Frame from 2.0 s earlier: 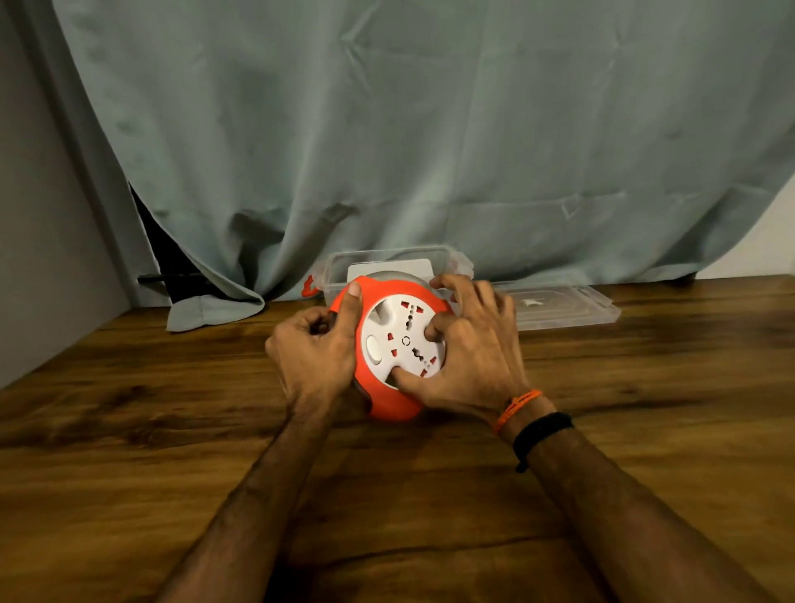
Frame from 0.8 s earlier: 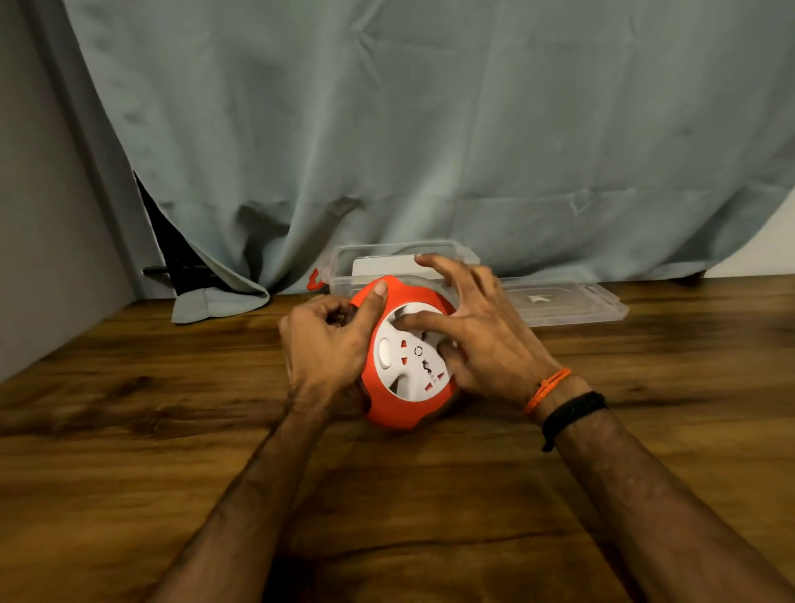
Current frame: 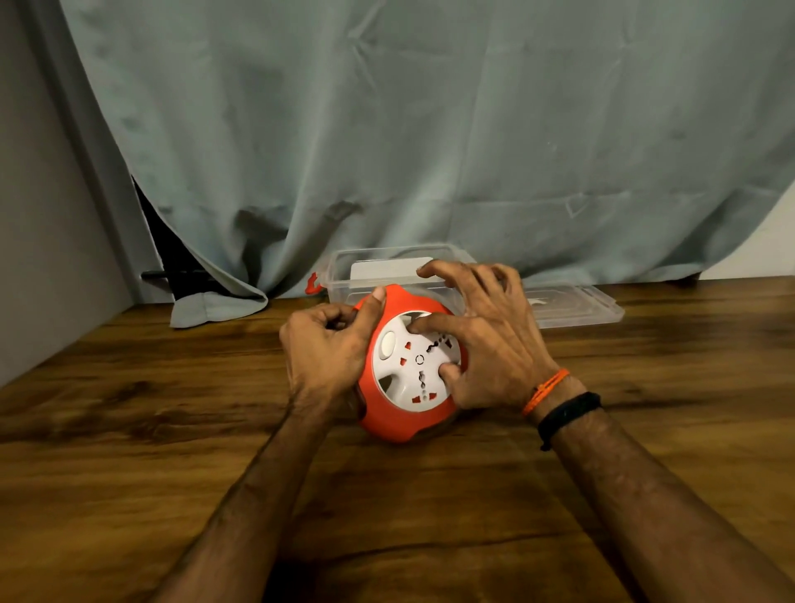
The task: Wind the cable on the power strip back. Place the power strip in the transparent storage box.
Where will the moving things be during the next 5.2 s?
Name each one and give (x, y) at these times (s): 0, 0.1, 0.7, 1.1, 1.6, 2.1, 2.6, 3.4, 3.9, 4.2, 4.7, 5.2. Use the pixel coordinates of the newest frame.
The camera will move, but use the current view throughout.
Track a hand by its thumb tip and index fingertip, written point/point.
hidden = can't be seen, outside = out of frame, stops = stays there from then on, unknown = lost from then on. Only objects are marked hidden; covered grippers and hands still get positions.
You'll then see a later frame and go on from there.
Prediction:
orange and white power strip reel: (415, 361) (415, 360) (408, 351) (400, 345) (396, 344) (395, 344) (391, 340) (365, 392) (323, 417) (291, 440) (254, 441) (247, 450)
left hand: (378, 284)/(373, 322) (378, 284)/(371, 326) (360, 284)/(362, 315) (347, 286)/(353, 316) (342, 284)/(351, 327) (340, 287)/(340, 342) (330, 289)/(335, 332) (298, 343)/(303, 399) (242, 361)/(240, 435) (198, 383)/(215, 433) (196, 428)/(173, 462) (188, 442)/(156, 459)
right hand: (442, 372)/(410, 324) (442, 371)/(412, 323) (438, 359)/(414, 304) (450, 347)/(443, 300) (472, 343)/(463, 327) (467, 317)/(472, 302) (482, 281)/(459, 289) (456, 321)/(443, 322) (396, 335)/(389, 339) (352, 390)/(358, 369) (307, 401)/(338, 374) (307, 404)/(341, 386)

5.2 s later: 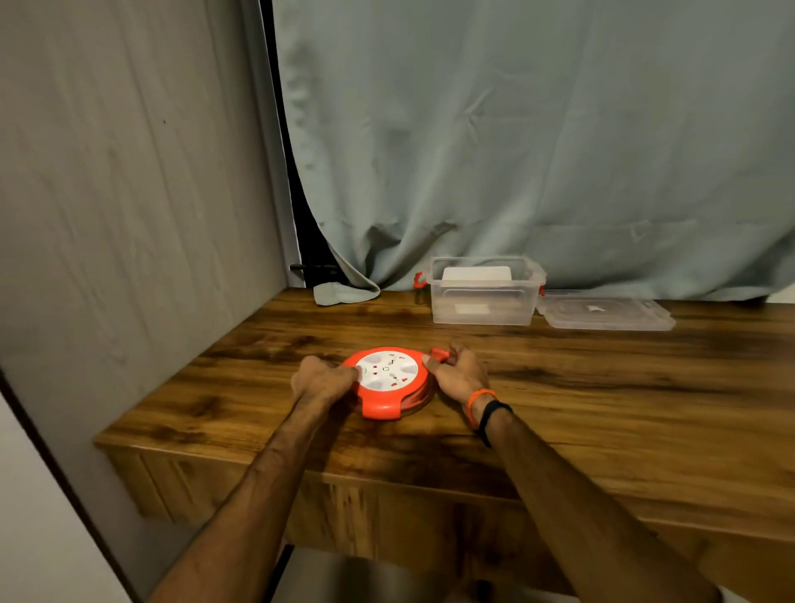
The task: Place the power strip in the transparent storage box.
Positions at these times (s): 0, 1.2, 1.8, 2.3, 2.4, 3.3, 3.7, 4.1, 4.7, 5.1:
orange and white power strip reel: (388, 377) (389, 376) (389, 376) (389, 376) (389, 376) (389, 376) (389, 376) (386, 376) (357, 301) (462, 273)
transparent storage box with red latches: (482, 292) (486, 280) (486, 283) (526, 316) (536, 333) (548, 359) stops
left hand: (359, 365)/(338, 374) (444, 277)/(434, 281) (453, 274)/(450, 276) (481, 301)/(472, 304) (488, 314)/(478, 314) (432, 303)/(408, 309) (350, 345)/(330, 347) (366, 372)/(345, 368) (340, 325)/(329, 319) (440, 309)/(418, 298)
right hand: (422, 355)/(441, 349) (533, 282)/(547, 283) (529, 274)/(524, 267) (584, 297)/(580, 292) (598, 313)/(598, 307) (544, 292)/(560, 271) (397, 347)/(409, 333) (400, 371)/(437, 355) (373, 291)/(387, 290) (479, 259)/(482, 245)

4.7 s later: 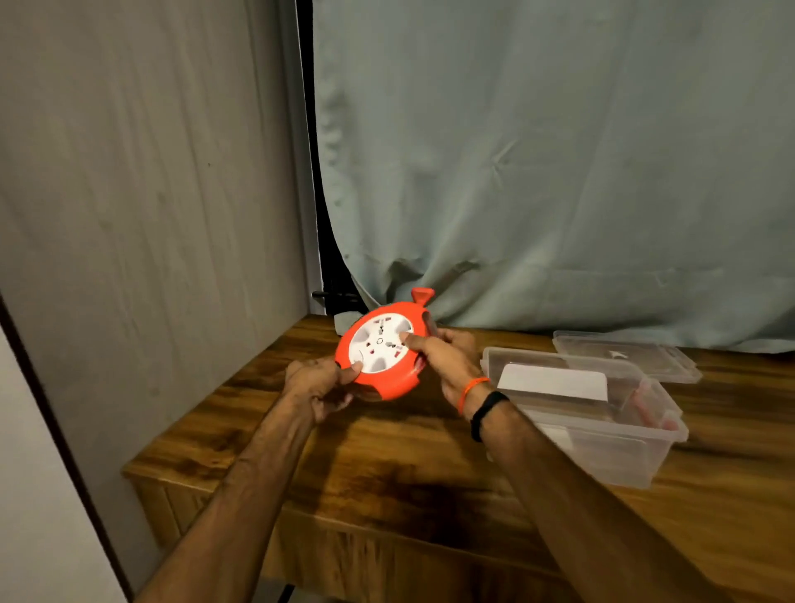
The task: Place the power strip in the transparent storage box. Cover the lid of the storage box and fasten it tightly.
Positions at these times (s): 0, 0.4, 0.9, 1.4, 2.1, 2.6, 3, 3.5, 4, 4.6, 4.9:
orange and white power strip reel: (381, 346) (486, 324) (551, 382) (548, 407) stops
transparent storage box with red latches: (575, 415) (575, 415) (570, 428) (566, 427) (564, 428) (560, 427) (561, 426) (557, 433) stops
transparent box lid: (625, 357) (625, 357) (625, 357) (625, 357) (625, 357) (625, 357) (625, 357) (625, 357) (625, 357) (620, 345) (607, 319)
left hand: (364, 369)/(353, 363) (464, 360)/(441, 345) (498, 386)/(486, 383) (493, 392)/(484, 382) (488, 392)/(480, 374) (486, 389)/(474, 377) (492, 395)/(483, 386) (552, 328)/(542, 324) (580, 329)/(566, 327) (571, 332)/(565, 330) (533, 314)/(528, 304)
right hand: (398, 339)/(411, 336) (504, 314)/(507, 298) (568, 377)/(564, 358) (568, 400)/(555, 384) (570, 404)/(566, 408) (588, 409)/(574, 401) (597, 407)/(588, 407) (661, 348)/(669, 347) (684, 351)/(689, 348) (690, 346)/(689, 342) (690, 325)/(688, 322)

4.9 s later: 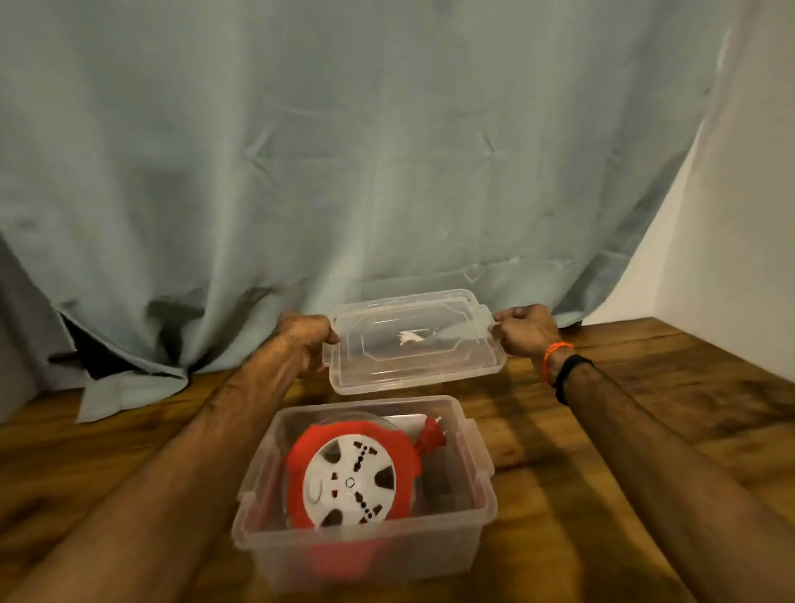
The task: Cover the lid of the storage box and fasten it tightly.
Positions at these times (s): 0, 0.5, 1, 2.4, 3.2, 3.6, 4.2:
transparent storage box with red latches: (366, 500) (366, 500) (366, 500) (366, 500) (366, 500) (379, 496) (380, 492)
transparent box lid: (414, 341) (356, 353) (361, 402) (371, 457) stops
left hand: (335, 348)/(331, 334) (249, 377)/(236, 362) (232, 416)/(240, 398) (261, 470)/(258, 455) (276, 435)/(271, 445) (287, 442)/(255, 440) (272, 440)/(252, 446)
right hand: (492, 330)/(490, 327) (466, 354)/(464, 332) (476, 383)/(460, 379) (463, 427)/(464, 414) (442, 419)/(436, 429) (429, 445)/(449, 436) (451, 419)/(467, 419)

